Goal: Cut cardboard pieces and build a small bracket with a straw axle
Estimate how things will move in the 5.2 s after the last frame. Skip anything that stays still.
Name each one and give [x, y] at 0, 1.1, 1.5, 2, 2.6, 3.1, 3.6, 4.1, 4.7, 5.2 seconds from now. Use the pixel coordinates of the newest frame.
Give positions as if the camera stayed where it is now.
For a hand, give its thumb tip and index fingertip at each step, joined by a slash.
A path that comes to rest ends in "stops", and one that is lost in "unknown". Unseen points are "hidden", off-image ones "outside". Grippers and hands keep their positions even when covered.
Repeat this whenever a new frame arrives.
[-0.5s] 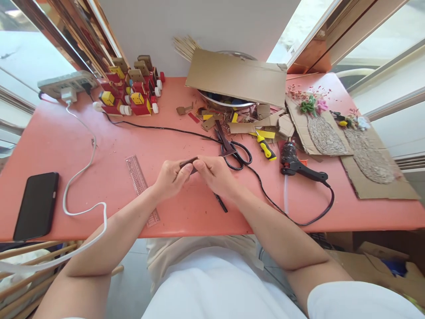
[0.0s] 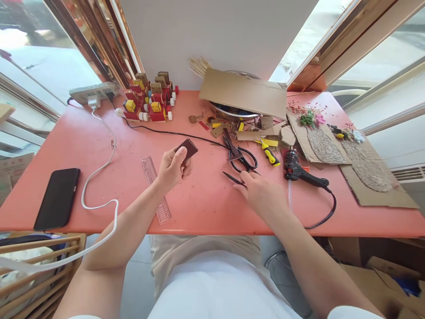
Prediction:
folded brown cardboard strip: [187, 150] [201, 163] [199, 160] [202, 156] [201, 164] [201, 164] [200, 164] [200, 164] [204, 159] [213, 162]
black pen: [234, 179] [265, 181] stops
left hand: [192, 144]/[181, 166] [210, 159]/[194, 177] [200, 153]/[198, 159] [199, 159]/[200, 153] [196, 169]/[200, 154] [192, 167]/[194, 159] [191, 167]/[193, 160] [191, 167]/[194, 159] [208, 167]/[195, 167] [213, 167]/[198, 168]
right hand: [234, 183]/[236, 184] [208, 154]/[201, 178] [195, 161]/[194, 160] [199, 163]/[198, 159] [206, 169]/[199, 159] [210, 166]/[202, 160] [208, 165]/[201, 161] [208, 165]/[200, 161] [211, 153]/[209, 149] [208, 152]/[208, 152]

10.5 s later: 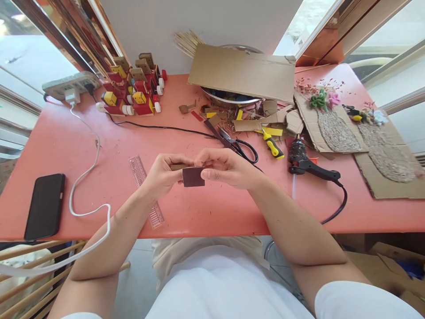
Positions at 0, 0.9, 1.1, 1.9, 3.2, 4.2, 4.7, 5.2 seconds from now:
folded brown cardboard strip: [193, 175] [200, 164] [202, 165] [201, 167] [200, 166] [202, 170] stops
left hand: [203, 174]/[193, 171] [212, 170]/[191, 164] [205, 159]/[192, 156] [199, 156]/[191, 155] [196, 154]/[191, 155] [197, 155]/[203, 171] [197, 153]/[208, 167] [199, 157]/[190, 176]
right hand: [200, 175]/[198, 172] [198, 152]/[197, 153] [198, 151]/[198, 153] [194, 153]/[197, 155] [198, 155]/[202, 159] [198, 157]/[192, 158] [201, 157]/[196, 161] [197, 157]/[192, 160]

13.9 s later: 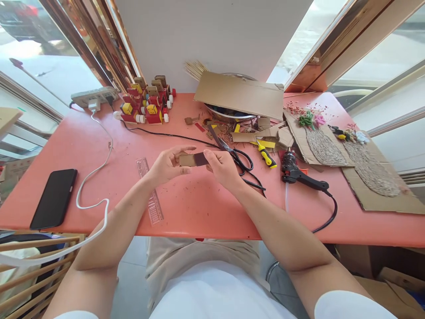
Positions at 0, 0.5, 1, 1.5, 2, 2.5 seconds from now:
left hand: [198, 171]/[194, 151] [198, 158]/[191, 149] [188, 163]/[186, 160] [188, 163]/[188, 150] [191, 164]/[189, 153] [192, 166]/[186, 156]
right hand: [201, 143]/[213, 164] [196, 153]/[196, 151] [193, 162]/[190, 153] [192, 163]/[188, 150] [192, 164]/[194, 156] [192, 162]/[190, 154]

